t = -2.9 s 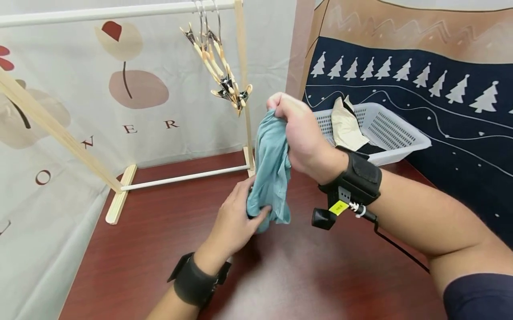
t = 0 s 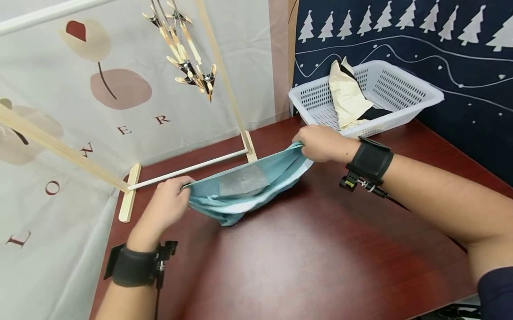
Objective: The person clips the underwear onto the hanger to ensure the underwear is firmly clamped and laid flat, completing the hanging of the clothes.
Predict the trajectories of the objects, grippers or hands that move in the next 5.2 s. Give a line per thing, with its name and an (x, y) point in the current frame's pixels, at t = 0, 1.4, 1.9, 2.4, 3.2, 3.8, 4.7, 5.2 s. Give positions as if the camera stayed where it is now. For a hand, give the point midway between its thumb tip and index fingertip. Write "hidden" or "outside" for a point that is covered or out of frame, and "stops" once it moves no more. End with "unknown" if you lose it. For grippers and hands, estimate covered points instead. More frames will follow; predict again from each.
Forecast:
light blue boxer briefs: (247, 188) (244, 176) (249, 198) stops
wooden clip hanger: (170, 44) (170, 44) (170, 44) (170, 44) (170, 44) (160, 44) (158, 173) (239, 207)
left hand: (191, 185) (186, 200) (215, 245) (232, 216) (174, 90) (162, 54) (150, 192) (219, 227)
right hand: (303, 148) (307, 162) unknown

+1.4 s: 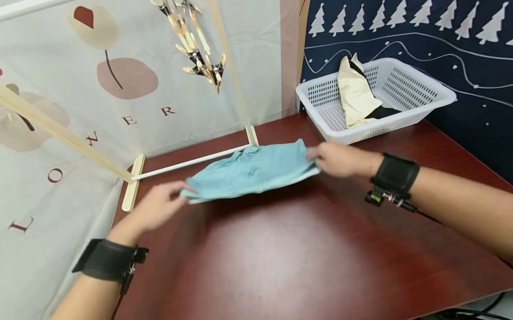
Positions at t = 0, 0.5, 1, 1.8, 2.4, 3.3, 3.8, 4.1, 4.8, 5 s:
light blue boxer briefs: (252, 172) (256, 195) stops
wooden clip hanger: (179, 33) (179, 33) (179, 33) (179, 33) (169, 34) (163, 166) (244, 202) (265, 215) (276, 235) (277, 236)
left hand: (191, 194) (218, 240) (236, 211) (182, 82) (171, 44) (155, 185) (224, 222) (245, 233) (284, 214) (311, 194)

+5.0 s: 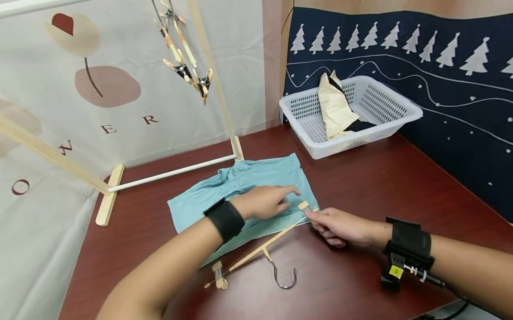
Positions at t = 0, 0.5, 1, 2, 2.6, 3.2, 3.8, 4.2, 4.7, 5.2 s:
light blue boxer briefs: (240, 182) (240, 185) (236, 186) (250, 207) (254, 208) (258, 208) (243, 204) (243, 204) (243, 204) (237, 202)
wooden clip hanger: (263, 246) (264, 248) (263, 249) (266, 246) (265, 244) (264, 244) (267, 242) (267, 240) (282, 230) (282, 230)
left hand: (296, 203) (313, 208) (311, 209) (306, 198) (306, 199) (310, 202) (298, 191) (232, 217) (204, 265) (199, 254)
right hand: (318, 226) (319, 228) (319, 231) (320, 230) (320, 226) (318, 225) (317, 225) (294, 223) (233, 260) (231, 263)

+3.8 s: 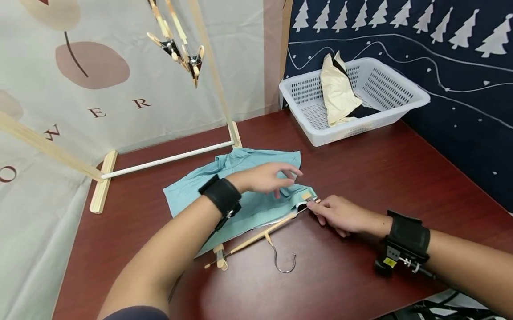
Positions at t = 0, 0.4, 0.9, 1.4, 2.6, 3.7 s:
light blue boxer briefs: (247, 200) (247, 200) (247, 200) (234, 193) (231, 191) (237, 196)
wooden clip hanger: (265, 234) (265, 232) (281, 222) (281, 222) (268, 233) (266, 228)
left hand: (298, 181) (230, 208) (201, 256) (196, 246) (204, 246) (217, 244)
right hand: (317, 217) (293, 215) (230, 251) (228, 254) (218, 244) (222, 100)

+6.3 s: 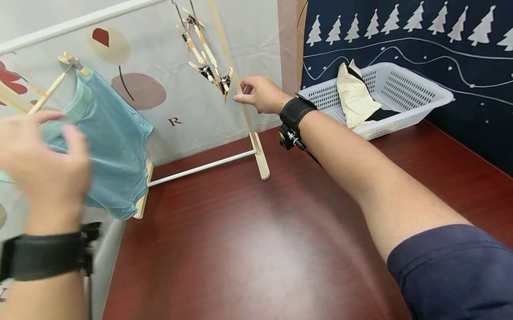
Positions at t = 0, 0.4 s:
left hand: (65, 116) (270, 197)

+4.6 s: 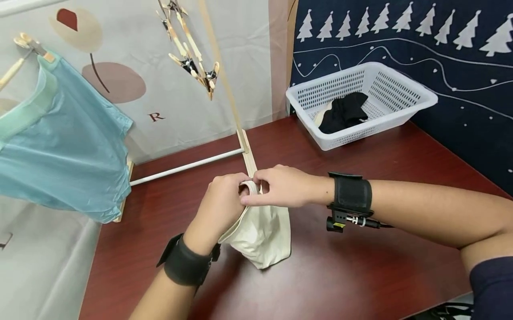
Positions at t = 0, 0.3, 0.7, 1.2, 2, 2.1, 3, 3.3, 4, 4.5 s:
cream boxer briefs: (261, 231) (273, 219) (263, 205) (264, 229) (267, 240) (267, 240) (267, 240) stops
wooden clip hanger: (178, 43) (178, 43) (178, 43) (178, 43) (178, 43) (178, 43) (178, 43) (178, 43) (178, 45) (135, 40)
left hand: (248, 191) (246, 196) (213, 210) (197, 233) (214, 222) (211, 219) (225, 221) (220, 197) (181, 51) (143, 35)
right hand: (255, 197) (277, 186) (296, 173) (314, 183) (299, 188) (299, 186) (294, 203) stops

